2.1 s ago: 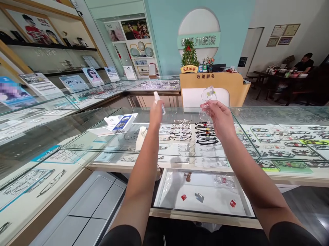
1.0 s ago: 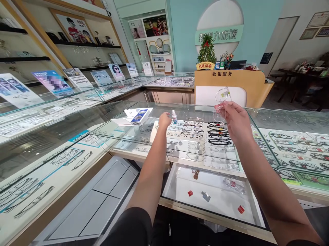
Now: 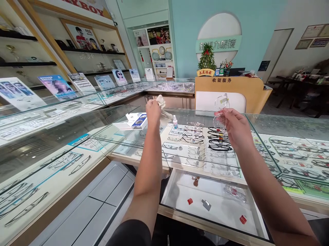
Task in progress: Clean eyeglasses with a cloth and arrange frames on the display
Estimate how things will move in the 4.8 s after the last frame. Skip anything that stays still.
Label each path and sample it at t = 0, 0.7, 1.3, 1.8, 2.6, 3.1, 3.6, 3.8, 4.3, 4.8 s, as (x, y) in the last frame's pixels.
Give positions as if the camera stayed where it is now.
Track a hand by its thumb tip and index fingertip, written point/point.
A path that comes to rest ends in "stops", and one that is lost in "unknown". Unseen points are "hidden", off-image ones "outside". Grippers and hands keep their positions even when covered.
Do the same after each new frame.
clear-framed eyeglasses: (221, 111) (225, 111) (227, 111) (224, 111) (218, 116) (219, 116) (224, 113) (223, 113) (223, 112) (216, 116)
beige cleaning cloth: (163, 109) (209, 123) (221, 132) (219, 135) (213, 139) (213, 139) (210, 127) (208, 122) (219, 117) (213, 115)
left hand: (156, 102)/(160, 102) (203, 104)/(201, 105) (210, 114)/(208, 110) (201, 112)/(204, 110) (210, 118)/(209, 130) (213, 119)/(213, 122) (208, 107)/(201, 110) (206, 103)/(198, 109) (219, 106)/(207, 114) (214, 108)/(214, 107)
right hand: (223, 108)/(221, 114) (230, 105)/(226, 113) (232, 105)/(228, 113) (229, 108)/(226, 115) (224, 117)/(221, 123) (223, 117)/(220, 123) (226, 110)/(224, 116) (225, 110)/(222, 116) (224, 109)/(221, 116) (216, 113)/(214, 120)

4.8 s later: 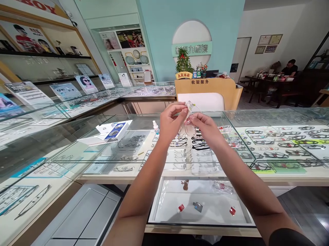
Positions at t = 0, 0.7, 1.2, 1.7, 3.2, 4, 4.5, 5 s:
clear-framed eyeglasses: (190, 118) (191, 119) (191, 122) (193, 124) (195, 122) (199, 115) (200, 110) (201, 109)
beige cleaning cloth: (184, 118) (188, 121) (184, 120) (186, 124) (187, 124) (185, 122) (196, 137) (195, 137)
left hand: (187, 110)/(188, 109) (192, 115)/(187, 118) (194, 115)/(189, 116) (188, 111)/(189, 120) (200, 119)/(193, 117) (181, 104)/(183, 111) (192, 114)/(195, 124) (190, 117)/(191, 129)
right hand: (188, 115)/(189, 122) (189, 118)/(190, 125) (189, 119)/(188, 127) (194, 118)/(194, 126) (196, 121)/(193, 128) (201, 110)/(201, 118) (204, 107)/(203, 114) (205, 107)/(205, 114)

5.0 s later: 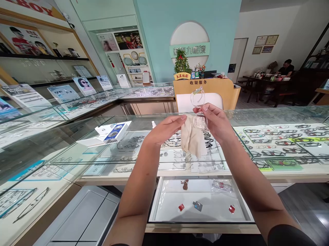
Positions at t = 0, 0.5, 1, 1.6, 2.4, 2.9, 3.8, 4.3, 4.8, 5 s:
clear-framed eyeglasses: (198, 108) (192, 111) (197, 108) (195, 107) (201, 103) stops
beige cleaning cloth: (193, 136) (195, 137) (195, 136) (195, 135) (197, 129) (193, 124) (192, 123) (195, 129) (196, 127) (193, 126)
left hand: (188, 116)/(190, 128) (196, 117)/(191, 132) unknown
right hand: (202, 106)/(202, 113) (196, 114)/(196, 120) (200, 108)/(200, 114) (198, 109)/(197, 114) (202, 103)/(199, 110) (199, 106)/(195, 112) (200, 105)/(198, 112) (201, 106)/(198, 110) (202, 105)/(199, 109) (200, 106)/(196, 110)

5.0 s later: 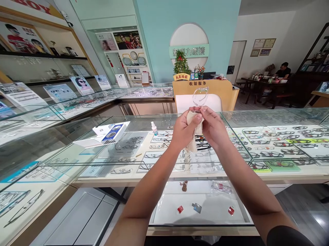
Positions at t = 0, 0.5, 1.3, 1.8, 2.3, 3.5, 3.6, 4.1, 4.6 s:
clear-framed eyeglasses: (200, 104) (201, 104) (202, 104) (205, 107) (197, 117) (200, 96) (200, 96) (194, 102) (195, 104)
beige cleaning cloth: (194, 127) (196, 131) (196, 130) (171, 129) (176, 118) (159, 112) (162, 111) (166, 113) (169, 117)
left hand: (203, 115)/(201, 113) (196, 111)/(196, 123) (194, 108)/(197, 118) (176, 102)/(179, 111) (198, 126)/(190, 103) (188, 107)/(164, 85) (189, 107)/(165, 86) (185, 110)/(173, 99) (185, 111)/(176, 103)
right hand: (201, 107)/(197, 111) (202, 107)/(200, 111) (201, 108)/(199, 112) (209, 104)/(207, 112) (203, 116)/(203, 126) (209, 113)/(223, 82) (210, 110)/(221, 84) (206, 110)/(211, 97) (206, 111)/(211, 100)

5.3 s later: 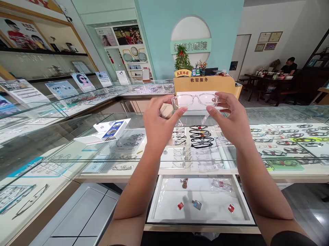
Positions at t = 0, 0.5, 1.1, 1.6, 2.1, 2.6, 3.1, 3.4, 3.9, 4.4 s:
left hand: (186, 108)/(176, 98) (187, 108)/(175, 96) (184, 107)/(174, 96) (183, 106)/(174, 98) (183, 105)/(173, 98) (185, 106)/(171, 96) (184, 107)/(171, 91) (185, 107)/(171, 91) (186, 107)/(170, 92) (187, 108)/(167, 90)
right hand: (207, 108)/(213, 96) (208, 109)/(212, 95) (208, 107)/(213, 92) (209, 107)/(216, 89) (210, 107)/(216, 91) (206, 108)/(211, 95) (206, 109)/(217, 89) (206, 108)/(217, 88) (204, 108)/(213, 88) (206, 109)/(214, 90)

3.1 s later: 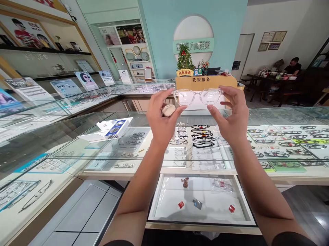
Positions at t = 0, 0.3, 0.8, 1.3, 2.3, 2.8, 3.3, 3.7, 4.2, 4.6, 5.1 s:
clear-framed eyeglasses: (198, 97) (199, 97) (196, 98) (195, 98) (196, 97) (194, 97) (197, 99) (198, 100) (197, 100) (195, 107) (198, 111)
beige cleaning cloth: (169, 111) (170, 111) (171, 111) (172, 112) (173, 112) (170, 112) (172, 113) (174, 113) (173, 112) (177, 115) (181, 119)
left hand: (186, 106)/(174, 90) (188, 107)/(174, 90) (189, 107)/(173, 91) (190, 107)/(170, 89) (190, 107)/(172, 89) (188, 105)/(169, 88) (189, 107)/(171, 89) (191, 108)/(175, 89) (191, 108)/(175, 89) (197, 117)/(186, 96) (201, 120)/(190, 100)
right hand: (209, 108)/(220, 89) (209, 108)/(221, 87) (207, 108)/(216, 87) (208, 108)/(217, 89) (208, 107)/(219, 87) (219, 103)/(222, 83) (224, 96)/(213, 94) (226, 95)/(209, 97) (226, 97)/(212, 96) (207, 110)/(205, 110) (204, 113)/(203, 117)

